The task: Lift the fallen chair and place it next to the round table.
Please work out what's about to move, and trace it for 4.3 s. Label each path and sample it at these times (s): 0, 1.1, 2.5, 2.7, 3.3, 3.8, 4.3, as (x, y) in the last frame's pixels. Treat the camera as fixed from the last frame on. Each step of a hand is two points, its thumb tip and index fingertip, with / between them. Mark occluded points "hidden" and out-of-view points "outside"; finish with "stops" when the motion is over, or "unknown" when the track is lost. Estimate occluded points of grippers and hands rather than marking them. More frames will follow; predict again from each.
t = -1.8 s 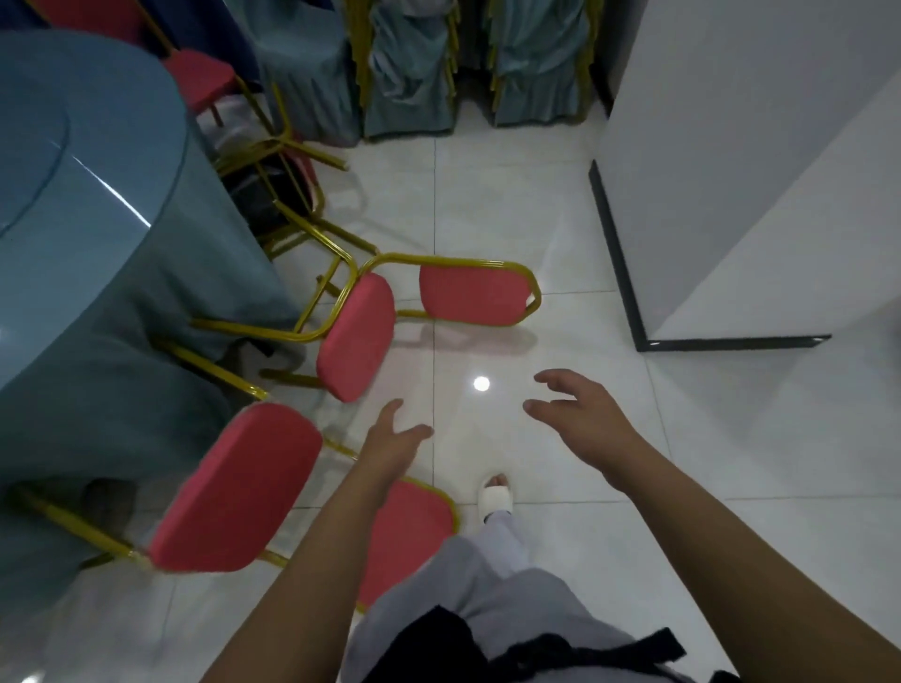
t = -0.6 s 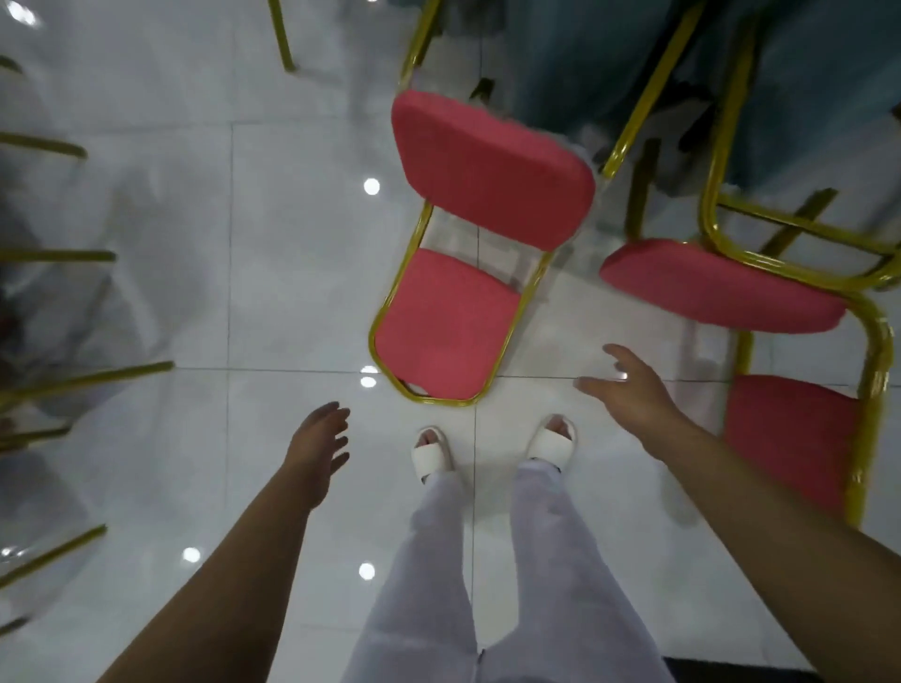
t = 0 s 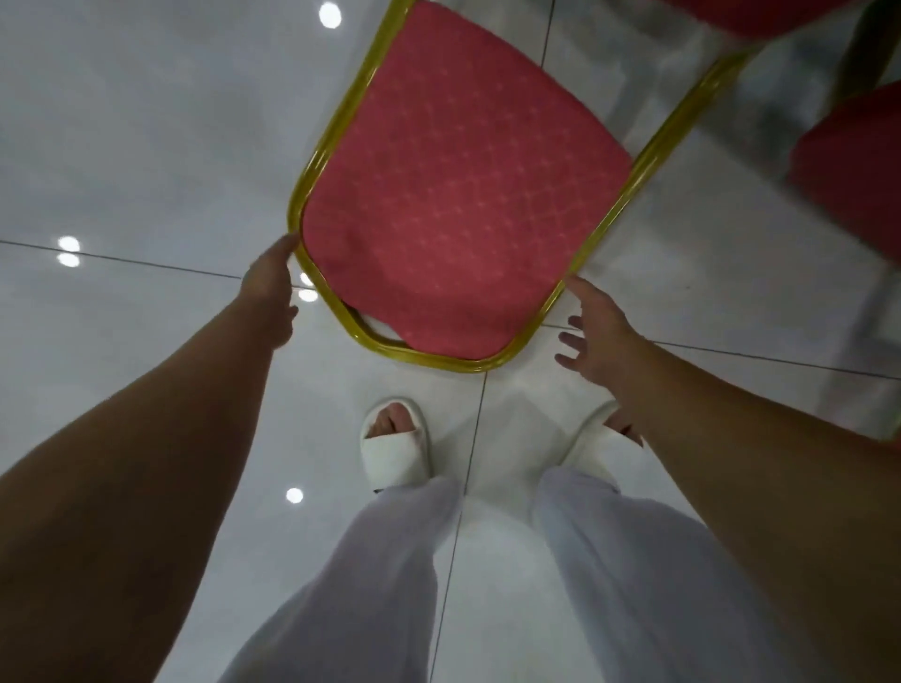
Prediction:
red chair with gold frame: (472, 176) outside outside stops
red chair with gold frame: (852, 176) (852, 176) (852, 176) (852, 176) hidden outside outside

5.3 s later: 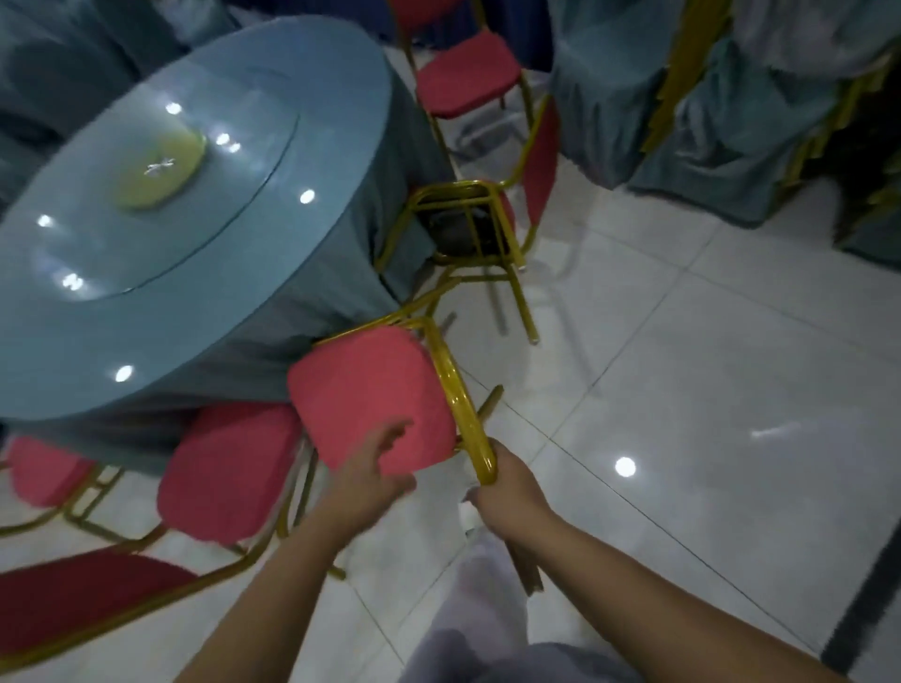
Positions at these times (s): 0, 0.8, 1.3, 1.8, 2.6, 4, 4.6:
red chair with gold frame: (401, 401) (399, 458) (404, 460) (382, 420) (374, 421) stops
red chair with gold frame: (479, 218) (479, 218) (479, 218) (479, 218) (479, 218) (479, 218) (514, 225)
left hand: (417, 484)/(411, 417) (388, 585)/(403, 500) (352, 624)/(381, 553) (284, 542)/(308, 474) (505, 310)/(495, 269) (548, 36)/(528, 36) (550, 97)/(537, 107)
right hand: (475, 493)/(467, 443) (411, 470)/(440, 424) (409, 482)/(390, 501) (332, 429)/(335, 419) (552, 246)/(550, 220) outside (597, 74)/(599, 83)

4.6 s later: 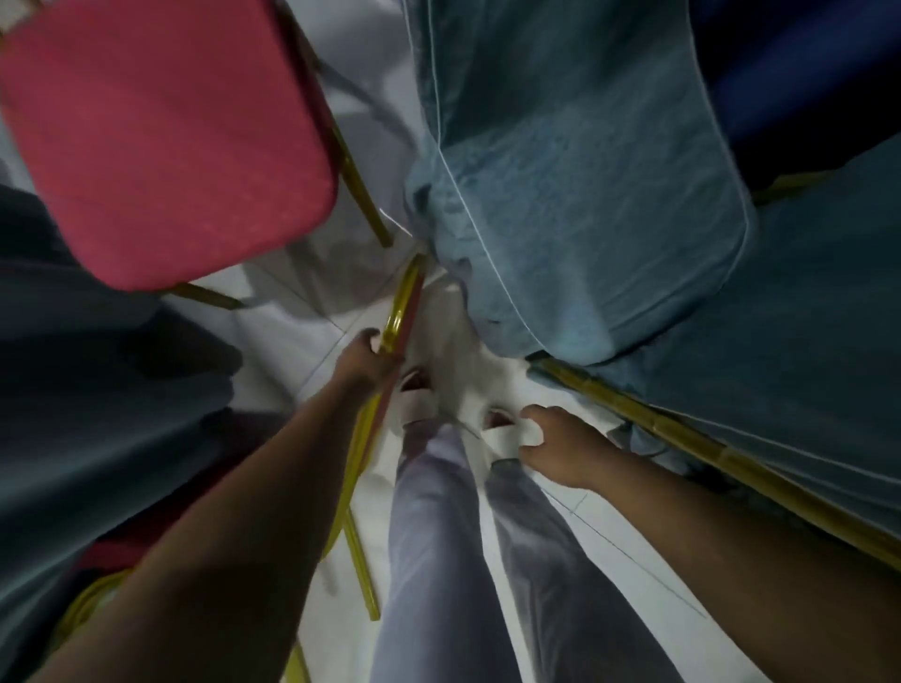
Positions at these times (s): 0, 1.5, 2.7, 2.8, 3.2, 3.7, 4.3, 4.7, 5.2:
red chair with gold frame: (338, 500) outside outside outside (271, 672) stops
red chair with gold frame: (162, 127) (162, 127) (162, 127) (162, 127) (162, 127) (162, 127) (162, 127) (162, 127) (24, 92)
left hand: (404, 361)/(374, 338) outside outside outside outside outside outside outside unknown
right hand: (515, 453)/(514, 420) outside outside outside outside (79, 311)/(43, 156) outside outside unknown

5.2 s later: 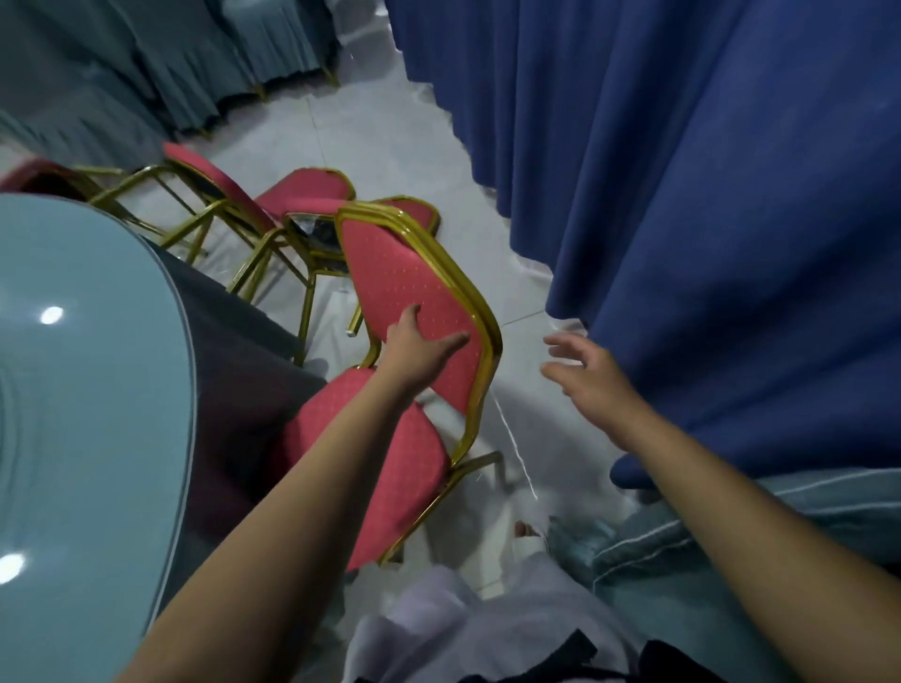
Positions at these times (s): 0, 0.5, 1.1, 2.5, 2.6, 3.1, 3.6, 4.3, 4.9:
red chair with gold frame: (394, 423) (414, 398) (396, 412) (322, 538) (321, 547) (338, 544) stops
left hand: (469, 333)/(419, 302) (432, 220)/(363, 221) (425, 215)/(355, 203) (436, 449)/(377, 456) (441, 381)/(394, 375) (442, 227)/(412, 218) (423, 126)/(402, 127) (350, 53)/(340, 59) (332, 114)/(329, 130)
right hand: (541, 361)/(541, 333) (497, 263)/(493, 245) (390, 192)/(361, 177) (438, 397)/(395, 395) (456, 338)/(421, 334) (445, 199)/(424, 196) (418, 78)/(408, 80) (363, 2)/(361, 3) (308, 52)/(302, 62)

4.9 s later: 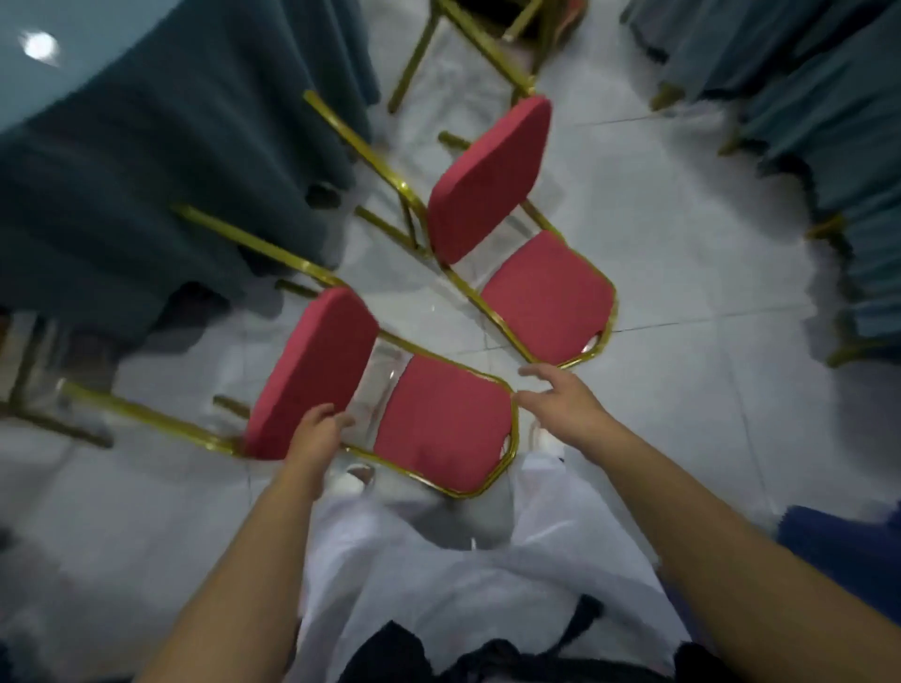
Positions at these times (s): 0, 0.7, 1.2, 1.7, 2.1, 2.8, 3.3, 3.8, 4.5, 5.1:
red chair with gold frame: (352, 394) (352, 394) (423, 408) (423, 431) (342, 402) (225, 321) (161, 296) (146, 290) stops
left hand: (355, 420)/(344, 405) (438, 542)/(434, 555) (445, 488)/(452, 486) (441, 533)/(460, 531) (404, 648)/(366, 646) (81, 508)/(61, 506) outside (401, 233)/(378, 178) (598, 302)/(593, 273) (559, 265)/(557, 264)
right hand: (512, 391)/(514, 369) (516, 434)/(516, 392) (481, 398)/(487, 386) (502, 411)/(516, 407) (533, 423)/(538, 420) (288, 276)/(298, 274) (74, 281)/(116, 255) (527, 228)/(532, 210) (742, 338)/(736, 337) (625, 367)/(629, 385)

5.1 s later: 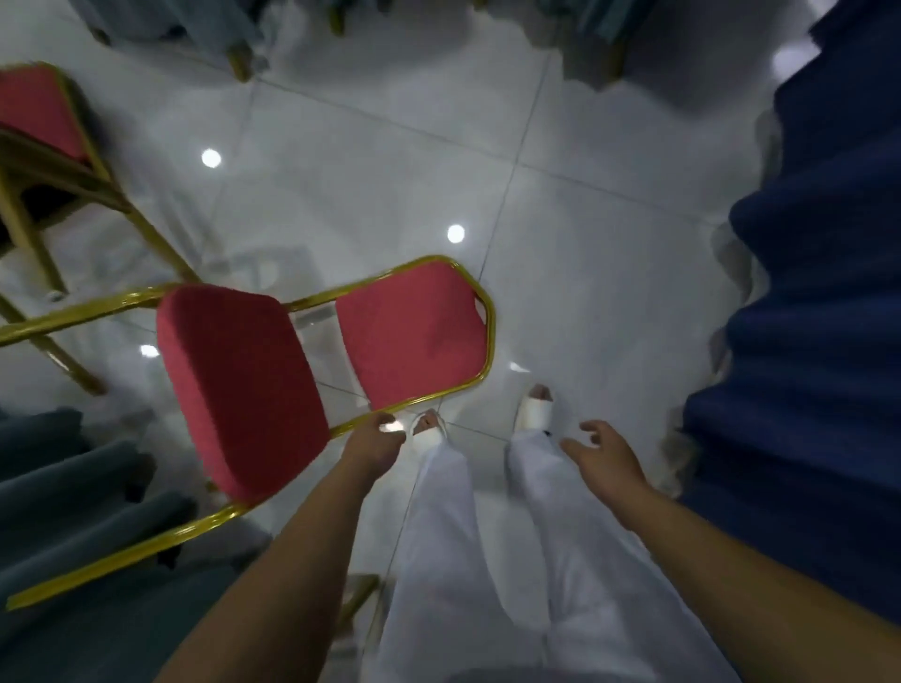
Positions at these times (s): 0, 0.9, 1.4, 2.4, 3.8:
red chair with gold frame: (289, 377) (366, 347) (343, 363) (110, 473) (206, 540)
left hand: (403, 437)/(398, 424) (435, 375)/(457, 376) (451, 398)/(470, 397) outside/(192, 647) outside
right hand: (560, 437)/(577, 425) (486, 318)/(491, 315) (509, 318)/(513, 296) (172, 657)/(217, 569) outside

